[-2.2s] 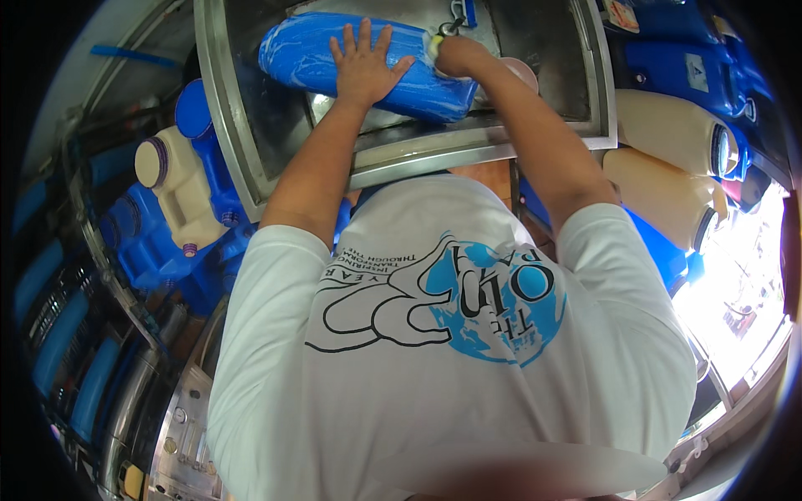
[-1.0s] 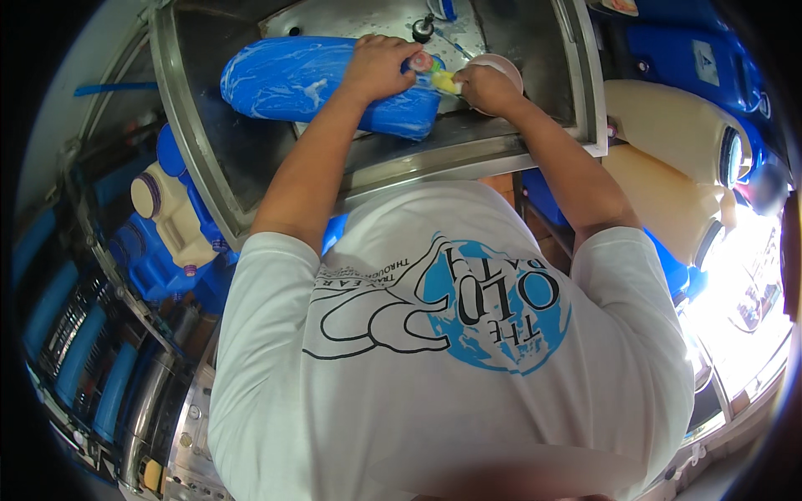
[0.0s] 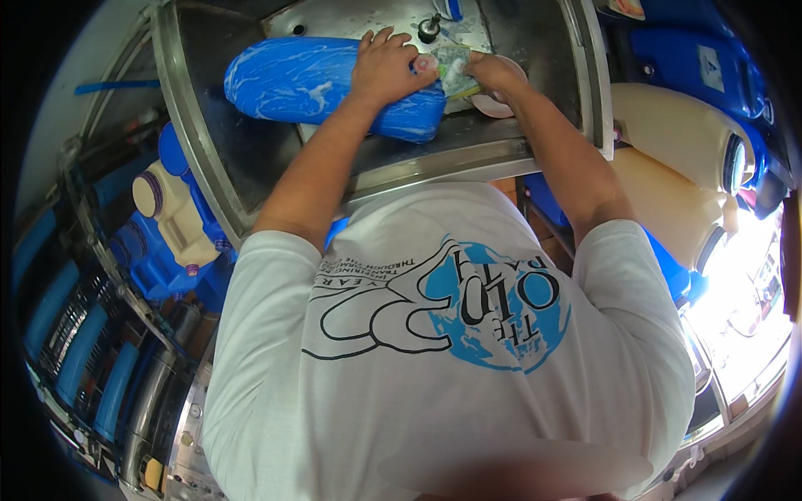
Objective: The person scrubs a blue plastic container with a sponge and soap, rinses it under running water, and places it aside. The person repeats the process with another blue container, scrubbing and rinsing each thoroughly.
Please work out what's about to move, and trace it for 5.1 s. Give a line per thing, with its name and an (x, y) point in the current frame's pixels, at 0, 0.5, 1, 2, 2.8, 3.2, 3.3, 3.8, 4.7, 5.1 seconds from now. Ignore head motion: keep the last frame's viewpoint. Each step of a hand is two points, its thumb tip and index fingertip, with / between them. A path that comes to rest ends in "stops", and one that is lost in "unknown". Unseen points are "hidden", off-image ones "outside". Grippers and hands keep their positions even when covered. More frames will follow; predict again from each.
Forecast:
yellow sponge: (459, 78) (411, 73) (408, 49) (467, 47) (446, 67) (442, 63) (452, 66) (400, 70) (492, 102) (492, 102)
left hand: (436, 76)/(416, 55) (369, 52)/(341, 31) (370, 51)/(344, 30) (428, 72)/(427, 49) (420, 57)/(415, 50) (419, 59)/(415, 53) (420, 56)/(414, 49) (384, 37)/(378, 23) (406, 78)/(396, 57) (402, 82)/(395, 62)
right hand: (457, 68)/(452, 63) (418, 70)/(401, 68) (414, 36)/(410, 24) (469, 68)/(475, 59) (452, 64)/(451, 54) (447, 66)/(452, 58) (446, 63)/(449, 61) (417, 74)/(407, 62) (492, 67)/(491, 66) (432, 9)/(437, 4)

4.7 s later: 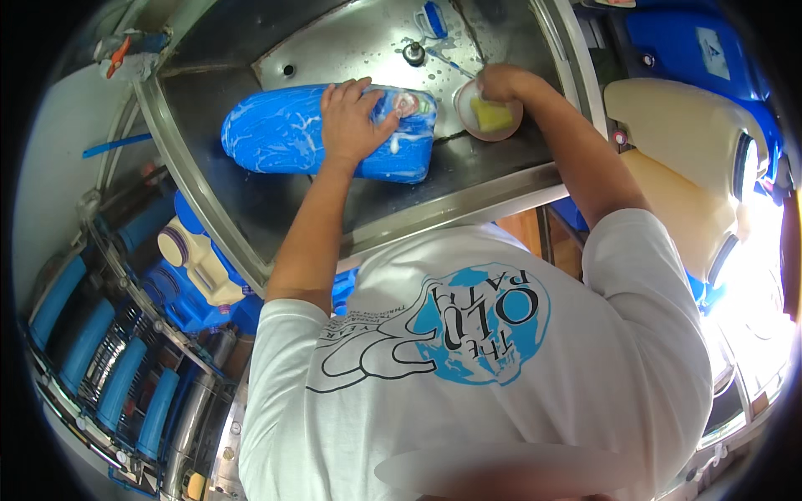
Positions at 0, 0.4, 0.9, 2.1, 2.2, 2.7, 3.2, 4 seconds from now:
blue plastic water container: (330, 133) (332, 122) (332, 117) (328, 128) stops
blue and white scrub brush: (431, 21) (431, 21) (437, 13) (419, 61) (424, 94) (432, 93) (439, 88) (425, 81)
left hand: (393, 113)/(379, 92) (388, 119)/(379, 98) (383, 118)/(378, 97) (413, 109)/(398, 87) (412, 108)/(397, 86) (412, 108)/(400, 85) (420, 110)/(403, 85) (413, 105)/(401, 83)
right hand: (482, 81)/(483, 78) (417, 22)/(421, 15) (415, 31)/(423, 19) (428, 79)/(433, 59) (426, 111)/(435, 92) (440, 92)/(447, 82) (430, 67)/(441, 69) (414, 73)/(428, 69)

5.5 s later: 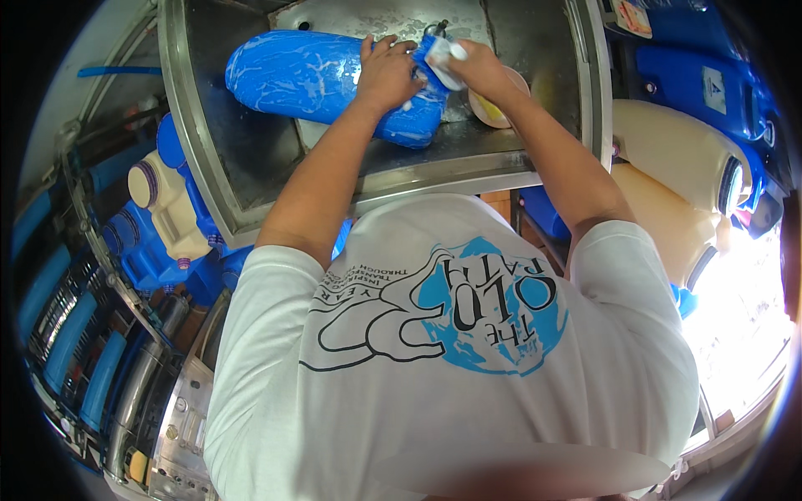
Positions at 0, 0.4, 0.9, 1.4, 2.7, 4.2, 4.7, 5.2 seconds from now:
blue and white scrub brush: (437, 63) (468, 86) (459, 75) (440, 60) (446, 63) (442, 80) stops
right hand: (435, 62)/(443, 54) (461, 80)/(470, 75) (455, 71)/(461, 63) (437, 71)/(449, 65) (444, 57)/(453, 61) (430, 78)/(443, 63) (434, 75)/(454, 62) (433, 81)/(455, 70)

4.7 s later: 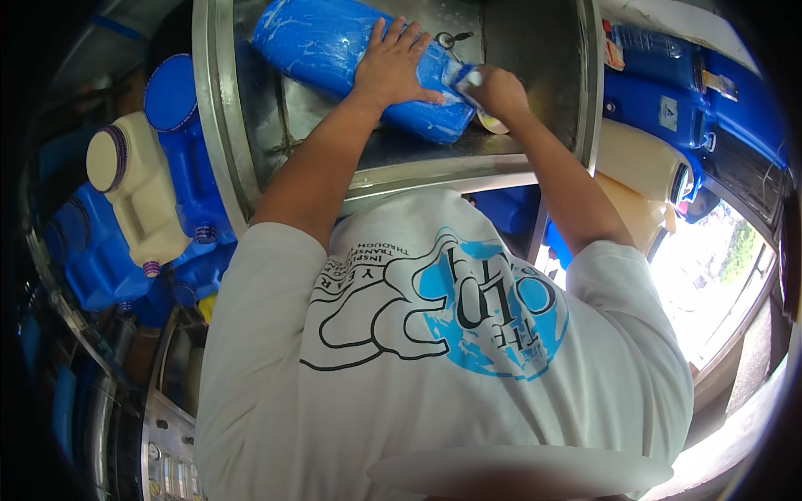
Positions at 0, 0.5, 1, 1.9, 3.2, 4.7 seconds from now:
blue plastic water container: (363, 65) (362, 66) (364, 63) (367, 60) (354, 68) (342, 41)
yellow sponge: (491, 123) (491, 123) (491, 123) (491, 123) (492, 108) (374, 20)
blue and white scrub brush: (466, 86) (465, 84) (485, 85) (461, 56) (473, 40) (473, 40)
left hand: (437, 96)/(425, 31) (437, 97)/(424, 32) (438, 98)/(427, 31) (434, 95)/(423, 29) (291, 12)/(236, 10) (308, 44)/(295, 56)
right hand: (460, 80)/(475, 72) (460, 86)/(476, 80) (483, 82)/(496, 73) (461, 56)/(476, 50) (483, 101)/(476, 88) outside

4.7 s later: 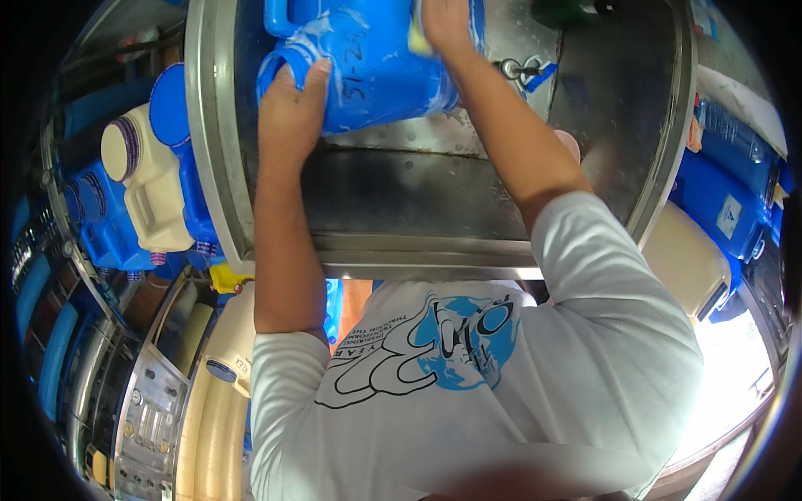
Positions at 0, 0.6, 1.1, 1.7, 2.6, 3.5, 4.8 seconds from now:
blue plastic water container: (373, 60) (368, 54) (364, 59) (366, 48) (369, 30) (408, 67) (415, 109)
yellow sponge: (420, 38) (481, 18) (394, 14) (484, 79) outside (449, 85) (432, 15)
left hand: (328, 63)/(317, 69) (340, 55)/(325, 70) (337, 57)/(325, 75) (344, 59)/(321, 84) (383, 107)/(349, 89) (378, 150)/(363, 120) (402, 123)/(350, 25)
right hand: outside outside (416, 5)/outside (473, 67)/(468, 68) outside (438, 119)/(435, 90) (418, 23)/(435, 16)

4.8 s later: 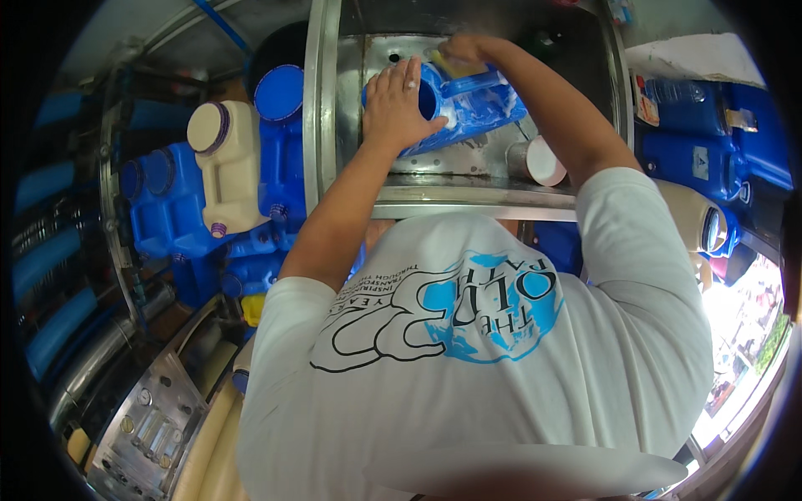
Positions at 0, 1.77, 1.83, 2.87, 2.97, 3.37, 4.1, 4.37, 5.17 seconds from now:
blue plastic water container: (446, 108) (455, 112) (453, 113) (453, 89) (455, 86) (452, 86) (453, 77) (423, 101) (421, 93)
yellow sponge: (445, 59) (518, 82) (503, 62) (484, 46) (513, 36) (519, 48) (497, 43) (457, 94) (469, 119)
left hand: (438, 121)/(407, 58) (491, 120)/(474, 97) (485, 113)/(469, 89) (414, 136)/(394, 116) (413, 130)/(397, 113) (405, 129)/(389, 116) (472, 77)/(496, 62) (399, 115)/(383, 102) (376, 66)/(363, 64)
right hand: (437, 65)/(445, 62) (514, 92)/(512, 80) (502, 75)/(498, 65) (485, 52)/(487, 38) (512, 31)/(517, 25) (511, 50)/(516, 39) (508, 43)/(490, 44) (459, 104)/(461, 84) (458, 125)/(468, 110)

